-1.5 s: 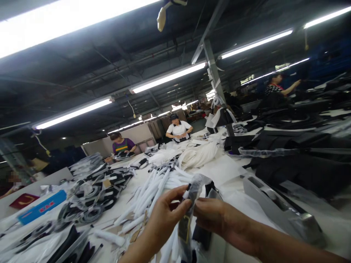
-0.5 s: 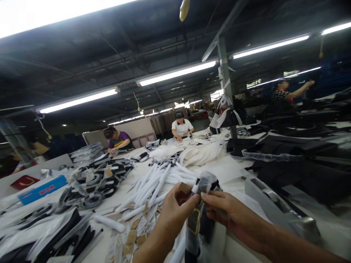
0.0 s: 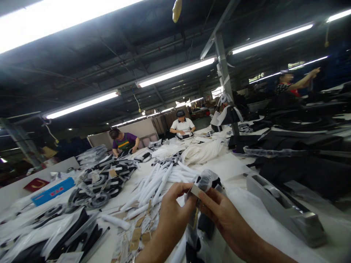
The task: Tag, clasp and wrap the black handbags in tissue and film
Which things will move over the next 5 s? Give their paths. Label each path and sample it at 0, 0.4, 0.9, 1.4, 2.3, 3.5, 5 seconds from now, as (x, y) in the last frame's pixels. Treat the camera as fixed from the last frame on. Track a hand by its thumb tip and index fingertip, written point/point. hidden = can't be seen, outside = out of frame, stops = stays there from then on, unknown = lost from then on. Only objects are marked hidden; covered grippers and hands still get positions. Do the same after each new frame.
black handbag wrapped in tissue, with buckled strap: (203, 226) (205, 226) (208, 220) (208, 222) hidden (204, 228) (208, 229)
small white paper strip: (195, 191) (195, 189) (195, 192) (198, 195) hidden (200, 195) (202, 203)
left hand: (196, 193)/(197, 190) (194, 191)/(200, 192) (187, 199)/(191, 184) (198, 207)/(196, 186) unknown
right hand: (200, 192)/(192, 189) (196, 192)/(194, 190) (199, 193)/(193, 194) (201, 197)/(194, 189) (291, 189)/(288, 203) (203, 201)/(208, 215) (205, 212)/(194, 204)

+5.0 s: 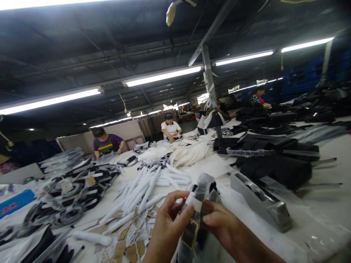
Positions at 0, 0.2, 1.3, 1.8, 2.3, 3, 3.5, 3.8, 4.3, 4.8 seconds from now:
black handbag wrapped in tissue, with buckled strap: (200, 228) (198, 234) hidden hidden (202, 218) (207, 230) stops
brown hang tag with string: hidden hidden hidden (134, 239) (142, 204) (175, 202) (203, 206) (196, 207) (230, 223) (231, 230)
small white paper strip: (195, 202) (193, 202) hidden hidden (197, 190) hidden hidden hidden hidden hidden
left hand: (194, 204)/(191, 197) (193, 207)/(193, 198) (147, 246)/(152, 243) (143, 243)/(142, 236) (129, 183)/(129, 182) (168, 172)/(167, 169) (174, 173)/(171, 172) (179, 173)/(175, 167) (204, 175)/(202, 172) (197, 187)/(193, 188)
right hand: (199, 211)/(187, 204) (194, 200)/(187, 198) unknown

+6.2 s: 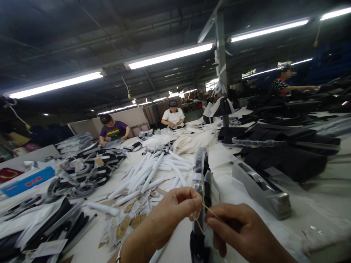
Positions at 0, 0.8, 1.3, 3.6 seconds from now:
brown hang tag with string: (219, 243) (223, 238) (225, 235) outside
left hand: (206, 203)/(202, 210) (203, 213)/(202, 220) (176, 224)/(180, 224) outside/(178, 244)
right hand: (208, 222)/(207, 230) (202, 211)/(199, 217) (223, 239)/(222, 239) unknown

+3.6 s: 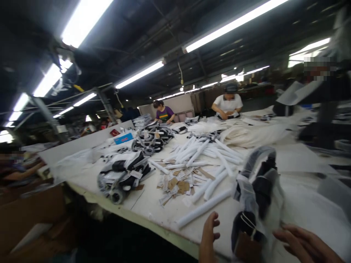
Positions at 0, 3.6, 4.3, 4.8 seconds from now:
black handbag with gold clasp and open flap: hidden outside (243, 229) (239, 225)

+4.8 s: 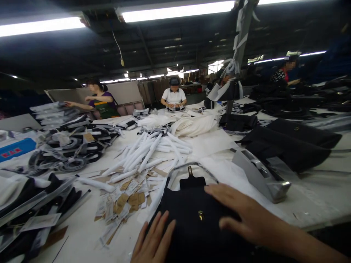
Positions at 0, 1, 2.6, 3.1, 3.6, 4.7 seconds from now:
black handbag with gold clasp and open flap: (199, 223) (198, 219) (195, 214) (198, 216) stops
white tissue sheet: (211, 145) (211, 145) (211, 145) (209, 144) (219, 162) (197, 212)
right hand: (218, 215)/(206, 187) (233, 231)/(209, 220) (194, 210)/(203, 225) (213, 152)/(212, 145) (210, 180)/(204, 172) (218, 238)/(197, 220)

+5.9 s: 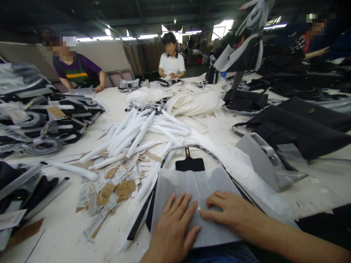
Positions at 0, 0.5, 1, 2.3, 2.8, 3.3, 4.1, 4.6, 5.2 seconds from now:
black handbag with gold clasp and open flap: (195, 206) (195, 206) (195, 206) (195, 193) (191, 180) (192, 181) (196, 194) (197, 200) (198, 197)
white tissue sheet: (195, 205) (195, 188) (194, 181) (194, 171) (187, 152) (189, 153) (194, 171) (202, 197) (205, 208)
right hand: (213, 221)/(200, 215) (216, 210)/(200, 196) (211, 207)/(200, 202) (213, 204)/(201, 196) (204, 173)/(200, 172) (207, 172)/(199, 171) (206, 198)/(198, 176) (208, 187)/(200, 176) (198, 160)/(196, 157)

